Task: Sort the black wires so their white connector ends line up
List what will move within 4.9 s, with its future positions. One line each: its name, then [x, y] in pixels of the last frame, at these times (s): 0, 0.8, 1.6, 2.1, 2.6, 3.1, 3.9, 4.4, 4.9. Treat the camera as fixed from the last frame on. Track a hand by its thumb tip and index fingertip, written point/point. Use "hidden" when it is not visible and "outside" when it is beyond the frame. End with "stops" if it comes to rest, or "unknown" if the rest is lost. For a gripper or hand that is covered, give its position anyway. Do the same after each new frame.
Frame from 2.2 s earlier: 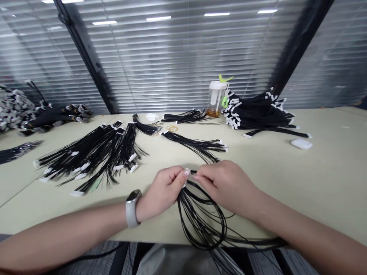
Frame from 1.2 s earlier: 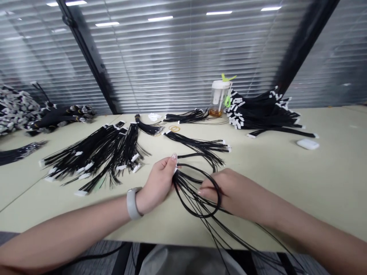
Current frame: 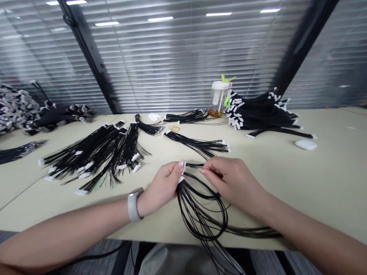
right hand: [206, 170]/[206, 178] [202, 173]/[202, 180] [195, 188]/[205, 201] [194, 186]/[200, 198] [206, 193]/[215, 201] [231, 148]/[225, 146] [212, 167]/[215, 175] [211, 173]/[220, 185] [211, 173]/[220, 185]

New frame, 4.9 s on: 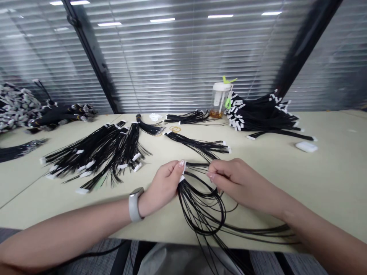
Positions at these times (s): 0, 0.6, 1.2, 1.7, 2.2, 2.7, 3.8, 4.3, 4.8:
looped black wire bundle with white connectors: [201, 199] [200, 200] [202, 206] [203, 207] [202, 202] [197, 191] [197, 193] [200, 199] [202, 206]
left hand: [186, 162]/[185, 178] [185, 163]/[185, 178] [188, 166]/[184, 181] [188, 167]/[184, 183] [187, 165]/[185, 180] [180, 158]/[179, 171] [181, 159]/[176, 175] [184, 160]/[178, 180] [185, 163]/[180, 182]
right hand: [212, 174]/[220, 186] [211, 176]/[221, 189] [204, 176]/[208, 186] [203, 175]/[212, 188] [204, 174]/[205, 172] [198, 190]/[212, 206] [221, 172]/[223, 178] [214, 162]/[208, 156] [206, 177]/[208, 185]

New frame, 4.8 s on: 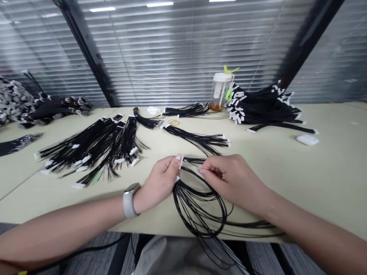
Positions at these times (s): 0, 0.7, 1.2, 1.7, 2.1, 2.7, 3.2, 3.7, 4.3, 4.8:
looped black wire bundle with white connectors: [200, 199] [199, 199] [198, 199] [198, 205] [197, 208] [197, 204] [197, 208] [195, 185] [194, 187] [197, 185]
left hand: [183, 157]/[178, 176] [183, 157]/[178, 176] [185, 157]/[179, 177] [188, 164]/[180, 179] [190, 166]/[181, 180] [187, 160]/[181, 178] [189, 165]/[182, 179] [179, 152]/[175, 168] [178, 153]/[175, 166] [181, 151]/[177, 167]
right hand: [204, 171]/[206, 179] [202, 171]/[204, 179] [209, 172]/[208, 178] [199, 174]/[201, 179] [196, 175]/[196, 178] [200, 171]/[199, 176] [199, 175]/[196, 178] [203, 166]/[210, 157] [192, 183]/[200, 193] [192, 181]/[198, 189]

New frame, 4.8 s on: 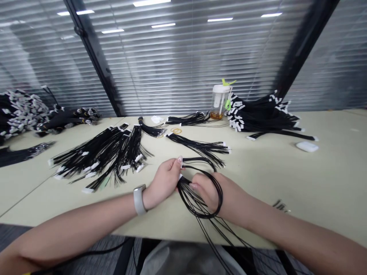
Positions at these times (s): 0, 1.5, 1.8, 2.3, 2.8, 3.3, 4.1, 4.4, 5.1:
looped black wire bundle with white connectors: [200, 191] [202, 202] [203, 204] [196, 180] [195, 183] [198, 189] [198, 188] [197, 182] [198, 194]
left hand: [184, 158]/[181, 173] [187, 164]/[184, 180] [189, 167]/[184, 182] [176, 152]/[177, 167] [178, 153]/[178, 168] [179, 156]/[177, 172] [182, 156]/[179, 171] [179, 153]/[179, 168] [182, 158]/[179, 173]
right hand: [195, 186]/[200, 194] [202, 168]/[204, 178] [199, 170]/[202, 181] [208, 175]/[221, 176] [196, 184]/[209, 199] [196, 187]/[206, 200] [200, 187]/[205, 196] [230, 153]/[224, 149] [199, 169]/[202, 176]

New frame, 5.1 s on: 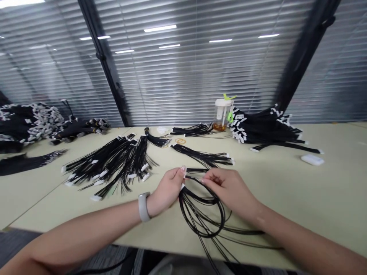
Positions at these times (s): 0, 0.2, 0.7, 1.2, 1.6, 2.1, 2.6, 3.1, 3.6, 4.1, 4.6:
looped black wire bundle with white connectors: [202, 205] [204, 212] [204, 212] [203, 214] [204, 215] [204, 215] [204, 214] [204, 212] [205, 215] [204, 211] [202, 196]
left hand: [186, 168]/[184, 183] [190, 170]/[185, 187] [191, 170]/[186, 188] [191, 172]/[186, 188] [193, 174]/[187, 189] [193, 174]/[186, 189] [193, 174]/[187, 188] [192, 173]/[187, 188] [194, 175]/[188, 189] [194, 173]/[188, 189] [187, 166]/[185, 180]
right hand: [203, 179]/[206, 187] [203, 179]/[206, 188] [204, 181]/[207, 189] [204, 183]/[206, 191] [203, 182]/[202, 188] [204, 184]/[201, 190] [203, 182]/[204, 189] [204, 181]/[204, 188] [202, 182]/[202, 190] [201, 180]/[202, 185] [205, 195]/[227, 210]

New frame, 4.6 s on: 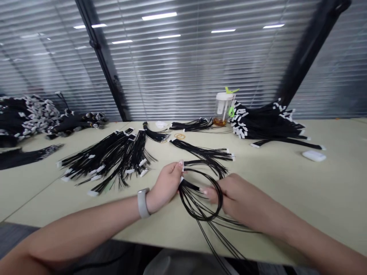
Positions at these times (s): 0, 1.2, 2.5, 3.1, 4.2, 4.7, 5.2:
looped black wire bundle with white connectors: [201, 192] [204, 197] [202, 193] [205, 207] [205, 207] [198, 191] [198, 186]
left hand: [186, 161]/[184, 175] [188, 163]/[185, 178] [186, 162]/[185, 177] [188, 169]/[184, 184] [189, 170]/[185, 185] [181, 158]/[180, 173] [180, 157]/[181, 171]
right hand: [204, 191]/[226, 206] [201, 194]/[205, 203] [225, 153]/[219, 144] [202, 173]/[205, 184] [202, 176]/[205, 184] [204, 194]/[222, 207] [222, 176]/[221, 181]

